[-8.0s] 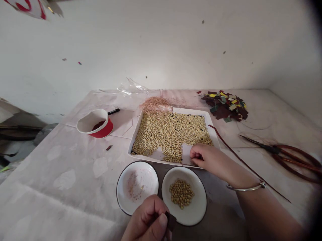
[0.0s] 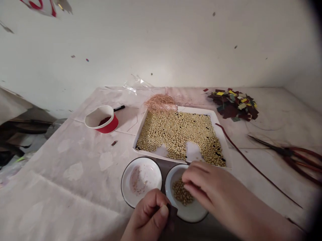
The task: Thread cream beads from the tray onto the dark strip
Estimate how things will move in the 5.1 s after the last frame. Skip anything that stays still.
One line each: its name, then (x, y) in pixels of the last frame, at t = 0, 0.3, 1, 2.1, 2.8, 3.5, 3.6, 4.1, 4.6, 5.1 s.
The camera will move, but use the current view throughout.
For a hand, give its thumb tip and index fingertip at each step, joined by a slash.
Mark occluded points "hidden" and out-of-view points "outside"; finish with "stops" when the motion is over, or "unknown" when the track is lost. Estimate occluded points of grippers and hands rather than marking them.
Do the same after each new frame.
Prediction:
right hand: (190, 179)/(188, 186) (205, 151)/(203, 154) (201, 152)/(201, 156) (175, 207)/(180, 223) (179, 202)/(181, 216) (204, 149)/(203, 153) (203, 151)/(201, 154) (201, 155)/(202, 159) (176, 208)/(179, 222) (188, 185)/(187, 193)

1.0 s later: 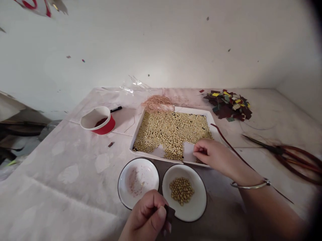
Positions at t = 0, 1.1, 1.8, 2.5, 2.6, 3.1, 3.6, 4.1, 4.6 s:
left hand: (162, 209)/(161, 220) (165, 209)/(162, 219) (165, 208)/(163, 219) (162, 209)/(162, 220) (162, 209)/(163, 221) (163, 210)/(162, 219) (164, 210)/(162, 219) (163, 213)/(162, 222) (165, 216)/(164, 224)
right hand: (197, 152)/(197, 156) (171, 208)/(176, 224) (176, 202)/(178, 216) (200, 149)/(199, 153) (199, 151)/(198, 154) (198, 155)/(198, 159) (172, 208)/(176, 223) (185, 185)/(184, 193) (202, 149)/(200, 150)

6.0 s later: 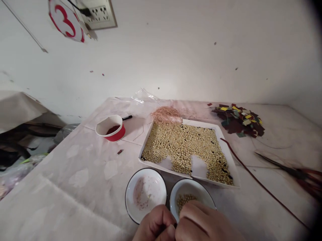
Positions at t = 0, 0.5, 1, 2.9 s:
white enamel bowl with pink specks: (146, 195) (146, 195) (146, 195) (133, 218)

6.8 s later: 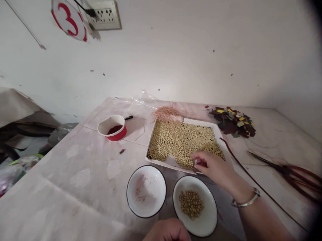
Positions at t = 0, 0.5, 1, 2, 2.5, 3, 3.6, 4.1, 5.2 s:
small dark strip: hidden hidden hidden (200, 234) (202, 208) (198, 207) (198, 209) (197, 211) (197, 212)
cream bead: hidden hidden hidden (217, 179) (204, 211) (199, 208) (201, 205) hidden hidden
right hand: (197, 165)/(192, 161) (191, 167)/(188, 169) (196, 166)/(193, 164) (219, 180)/(217, 178) (210, 215)/(209, 218) (204, 211)/(203, 218) (207, 210)/(206, 217) (222, 185)/(217, 180) (208, 169)/(209, 173)

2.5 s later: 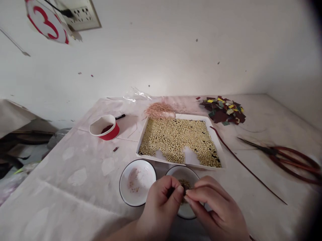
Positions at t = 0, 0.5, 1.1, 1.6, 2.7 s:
left hand: (183, 186)/(180, 197) (180, 190)/(176, 203) (180, 191)/(176, 205) (175, 192)/(174, 203) (175, 192)/(174, 204)
right hand: (191, 197)/(189, 201) (186, 195)/(185, 201) (189, 194)/(188, 200) (205, 171)/(201, 167) (198, 158)/(199, 161)

